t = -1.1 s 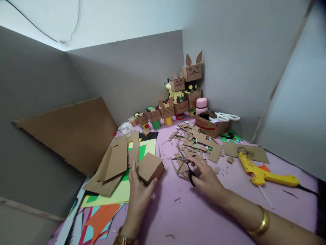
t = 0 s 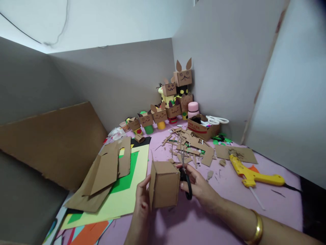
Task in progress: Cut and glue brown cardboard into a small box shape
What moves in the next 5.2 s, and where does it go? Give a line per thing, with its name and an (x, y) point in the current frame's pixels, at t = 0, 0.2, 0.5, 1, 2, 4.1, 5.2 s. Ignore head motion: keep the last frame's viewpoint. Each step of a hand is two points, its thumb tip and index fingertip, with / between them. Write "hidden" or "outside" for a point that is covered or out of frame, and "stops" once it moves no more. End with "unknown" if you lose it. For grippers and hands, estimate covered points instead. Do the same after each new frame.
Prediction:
small brown cardboard box: (165, 185) (163, 195) (165, 205) (170, 200) (151, 190) hidden (157, 194)
black-handled scissors: (184, 174) (182, 178) (184, 177) (186, 171) (181, 182) (190, 184) (190, 184)
yellow hot glue gun: (252, 175) (252, 175) (252, 175) (252, 175) (252, 175) (243, 167) (189, 229)
left hand: (147, 196)/(151, 177) (148, 187)/(147, 180) (153, 204)/(156, 178) (172, 219)/(154, 182) (153, 198)/(139, 187) unknown
right hand: (175, 185)/(176, 169) (173, 190)/(173, 173) (177, 188)/(173, 174) (179, 170)/(178, 165) (187, 188)/(176, 176) (244, 171)/(242, 163) (190, 227)/(184, 213)

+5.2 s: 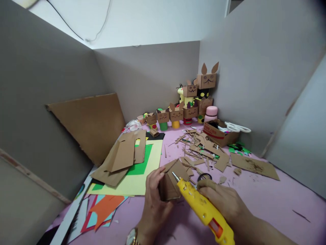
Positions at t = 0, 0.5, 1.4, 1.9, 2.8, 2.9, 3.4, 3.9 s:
yellow hot glue gun: (206, 211) (207, 211) (214, 212) (217, 205) (217, 194) (217, 198) (216, 206) (217, 208)
left hand: (170, 191)/(165, 174) (174, 193)/(168, 177) (171, 191)/(170, 182) (168, 191)/(171, 184) (169, 191)/(173, 184) (169, 191)/(174, 184) (168, 190)/(169, 175) (167, 189)/(170, 176)
right hand: (204, 212)/(197, 201) (206, 211)/(198, 202) (209, 216)/(206, 210) (208, 210)/(211, 209) (209, 212)/(206, 215) (208, 214)/(204, 210) (204, 211)/(208, 215) (202, 214)/(204, 214)

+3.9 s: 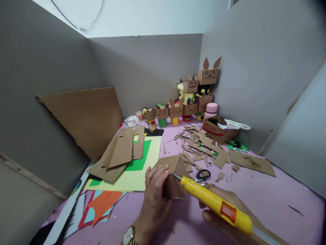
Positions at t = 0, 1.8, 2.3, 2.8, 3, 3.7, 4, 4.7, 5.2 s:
small brown cardboard box: (171, 177) (171, 176) (171, 177) (170, 176) (169, 176) (173, 178) (173, 176) (181, 182) (182, 181)
yellow hot glue gun: (216, 204) hidden hidden hidden (222, 210) (233, 205) (244, 158) (266, 178) (266, 178)
left hand: (166, 185)/(170, 172) (168, 186)/(171, 173) (168, 186)/(172, 173) (167, 186)/(171, 171) (165, 185)/(171, 171) (172, 187)/(177, 179) (171, 185)/(176, 180) (181, 200)/(188, 196) (185, 199)/(193, 196)

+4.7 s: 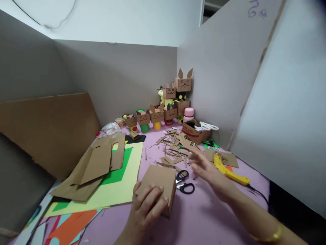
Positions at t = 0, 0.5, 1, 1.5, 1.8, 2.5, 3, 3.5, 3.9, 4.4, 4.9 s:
small brown cardboard box: (159, 189) (161, 187) (164, 186) (164, 187) (163, 188) (163, 187) (162, 186) (162, 186) (160, 186) (165, 190) (166, 191)
left hand: (159, 207)/(166, 201) (163, 205)/(170, 201) (166, 201)/(172, 198) (164, 200)/(172, 197) (163, 200)/(171, 196) (163, 201)/(172, 195) (161, 198)/(169, 191) (159, 199)/(167, 194) (159, 198)/(154, 183) (165, 210)/(150, 177) (164, 214)/(149, 178)
right hand: (191, 164)/(190, 152) (169, 185)/(171, 167) (171, 183)/(171, 169) (171, 182)/(170, 170) (171, 182)/(170, 170) (170, 181)/(169, 172) (171, 186)/(169, 170) (171, 186)/(169, 170) (173, 174)/(167, 171) (172, 215)/(174, 158) (169, 213)/(173, 161)

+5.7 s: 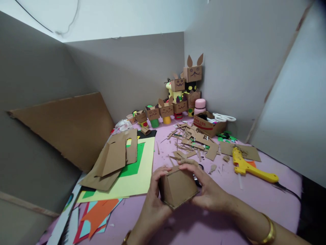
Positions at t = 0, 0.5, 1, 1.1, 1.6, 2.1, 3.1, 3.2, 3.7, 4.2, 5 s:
left hand: (181, 200)/(168, 175) (180, 200)/(169, 176) (180, 199)/(171, 176) (179, 198)/(174, 177) stops
right hand: (187, 200)/(179, 170) (188, 199)/(179, 171) (190, 199)/(177, 169) (192, 200)/(175, 173) (193, 201)/(174, 177) stops

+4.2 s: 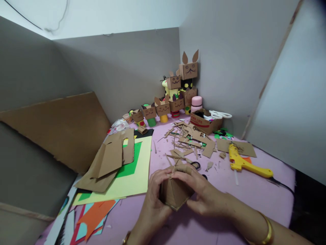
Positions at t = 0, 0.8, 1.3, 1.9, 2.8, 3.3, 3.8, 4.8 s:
small brown cardboard box: (176, 189) (176, 188) (175, 188) (146, 167) (146, 166) (148, 167) (149, 167) (169, 178)
left hand: (176, 197)/(171, 178) (177, 198)/(172, 178) (176, 197)/(171, 177) (153, 175)/(134, 163) (151, 174)/(135, 161) (153, 173)/(136, 161) (155, 174)/(138, 161) (173, 193)/(154, 167)
right hand: (189, 199)/(169, 177) (189, 200)/(169, 177) (188, 199)/(170, 178) (174, 200)/(171, 198) (170, 207)/(171, 204) (183, 167)/(181, 160) (173, 160)/(172, 154) (174, 204)/(169, 154)

